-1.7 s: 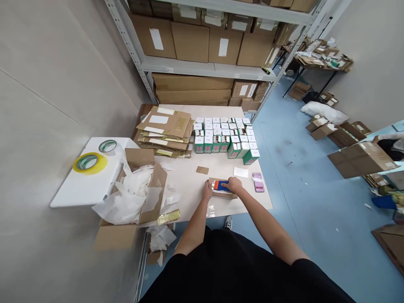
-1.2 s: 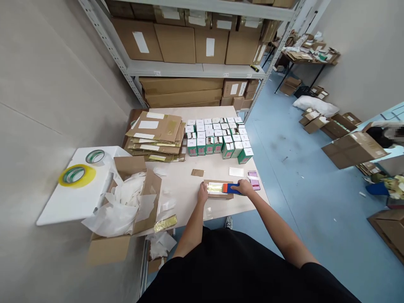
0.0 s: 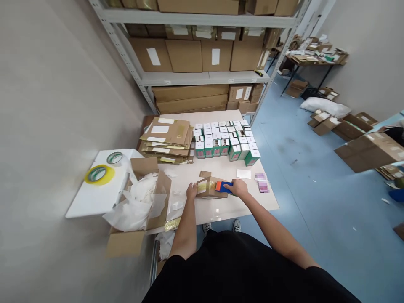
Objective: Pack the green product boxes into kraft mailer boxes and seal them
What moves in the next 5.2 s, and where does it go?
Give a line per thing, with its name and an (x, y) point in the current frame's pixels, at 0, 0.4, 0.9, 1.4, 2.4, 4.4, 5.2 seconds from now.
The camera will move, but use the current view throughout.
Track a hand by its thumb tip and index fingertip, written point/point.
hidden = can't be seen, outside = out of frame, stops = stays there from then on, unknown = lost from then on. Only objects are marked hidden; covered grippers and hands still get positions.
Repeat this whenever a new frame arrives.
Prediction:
small kraft mailer box: (210, 189) (205, 187) (219, 186) (219, 185) (217, 186) (217, 184) (221, 175)
orange and blue tape dispenser: (225, 187) (207, 185) (234, 180) (240, 179) (235, 181) (249, 196) (249, 196)
left hand: (196, 181)/(194, 181) (197, 180)/(193, 178) (210, 180)/(206, 177) (211, 180)/(205, 178) (210, 180)/(205, 178) (210, 179)/(205, 176) (215, 185)/(216, 182)
right hand: (225, 185)/(232, 187) (206, 183)/(213, 182) (231, 179)/(238, 179) (241, 178)/(248, 179) (235, 180)/(237, 178) (222, 185)/(226, 180) (230, 181)/(231, 175)

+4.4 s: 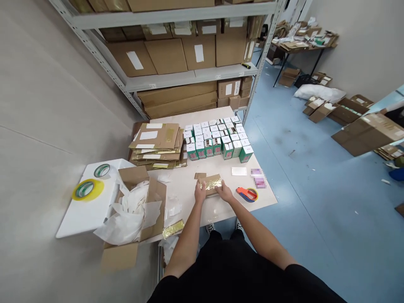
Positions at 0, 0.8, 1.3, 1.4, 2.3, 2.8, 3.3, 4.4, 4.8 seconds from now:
small kraft mailer box: (213, 184) (215, 175) (215, 173) (215, 173) (219, 177) stops
white shipping label: (239, 171) (239, 171) (239, 171) (238, 170) (235, 169) (252, 159) (262, 157) (223, 154) (226, 151)
white shipping label: hidden hidden hidden hidden hidden (241, 167) (237, 167) (235, 173) (235, 173)
left hand: (204, 181)/(199, 178) (210, 186)/(210, 183) (224, 178)/(225, 174) (227, 177)/(228, 174) (224, 171)/(224, 168) (245, 159)/(244, 158) (246, 159)/(242, 161) (230, 160)/(225, 158) (233, 156)/(229, 155)
right hand: (216, 186)/(220, 181) (224, 181)/(225, 175) (239, 170)/(240, 167) (240, 170)/(243, 168) (243, 165)/(245, 166) (260, 155)/(260, 158) (274, 155)/(274, 159) (242, 162)/(239, 161) (243, 162)/(241, 162)

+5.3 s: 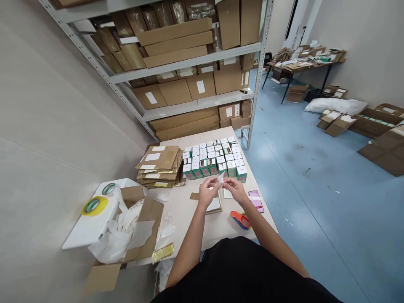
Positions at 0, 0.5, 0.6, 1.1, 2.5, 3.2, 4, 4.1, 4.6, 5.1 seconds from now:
white shipping label: (219, 179) (223, 177) (227, 178) (226, 178) (110, 256) outside outside outside (151, 226) (203, 194)
translucent label backing paper: hidden hidden hidden hidden (158, 227) outside outside outside hidden hidden
left hand: (221, 183)/(216, 177) (225, 185)/(225, 183) (228, 188)/(228, 185) (225, 183)/(225, 184) (110, 260)/(122, 256) outside outside outside (160, 243)/(154, 239) (199, 203)/(196, 204)
right hand: (223, 183)/(223, 184) (227, 186)/(226, 186) (227, 186)/(227, 187) (231, 186)/(231, 188) (173, 220)/(179, 222) outside outside outside (151, 238)/(159, 240) (203, 200)/(210, 201)

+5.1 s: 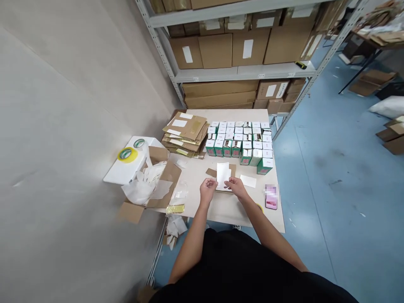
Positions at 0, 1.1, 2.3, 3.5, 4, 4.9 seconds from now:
small kraft mailer box: (227, 178) (227, 178) (226, 177) (209, 176) (209, 177) (169, 201)
white shipping label: (223, 175) (229, 175) (229, 176) (210, 176) (209, 176) (170, 200)
left hand: (217, 182)/(214, 182) (223, 180)/(224, 179) (224, 179)/(226, 176) (207, 185)/(204, 175) (207, 188)/(204, 178) (178, 221)/(164, 210)

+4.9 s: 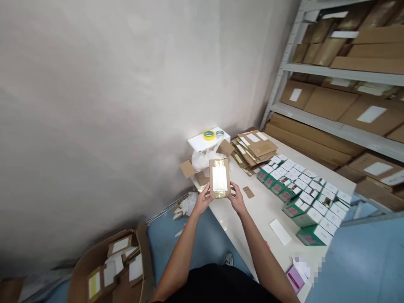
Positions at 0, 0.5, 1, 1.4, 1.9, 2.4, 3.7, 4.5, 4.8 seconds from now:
small kraft mailer box: (219, 178) (120, 220) outside outside hidden hidden hidden hidden hidden
orange and blue tape dispenser: (268, 246) (268, 246) (268, 246) (268, 246) (268, 246) (268, 246) (268, 246) (263, 254) (276, 237)
white shipping label: (219, 178) (123, 218) (39, 297) hidden hidden hidden hidden hidden hidden
left hand: (215, 195)/(209, 182) (122, 241)/(116, 230) outside outside (41, 274)/(41, 268) (161, 193)/(161, 188) (252, 179)/(255, 176) (255, 199)/(258, 196) (259, 201)/(261, 197)
right hand: (226, 194)/(228, 182) (137, 226)/(140, 213) (58, 290)/(62, 278) (42, 279)/(48, 266) (87, 245)/(90, 235) (186, 198)/(188, 191) (268, 200)/(274, 200) (259, 247)/(263, 251) (275, 236)/(274, 240)

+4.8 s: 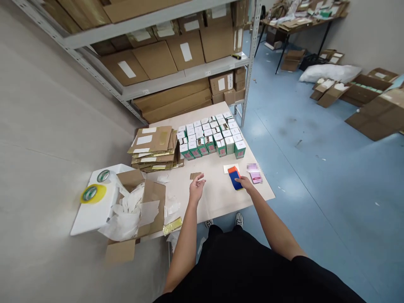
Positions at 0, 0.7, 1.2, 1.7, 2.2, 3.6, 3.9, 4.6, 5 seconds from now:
orange and blue tape dispenser: (235, 178) (205, 170) (183, 180) (174, 188) (149, 182) (90, 217) stops
left hand: (204, 180)/(203, 175) (197, 181)/(197, 177) (163, 184)/(170, 182) (129, 190)/(138, 188) (65, 223)/(16, 226) unknown
right hand: (234, 179)/(236, 181) (208, 179)/(207, 174) (186, 187)/(186, 182) (171, 196)/(172, 190) (144, 191)/(149, 186) (110, 205)/(107, 201) (144, 188)/(144, 183) (201, 154)/(203, 144) (223, 145)/(225, 135)

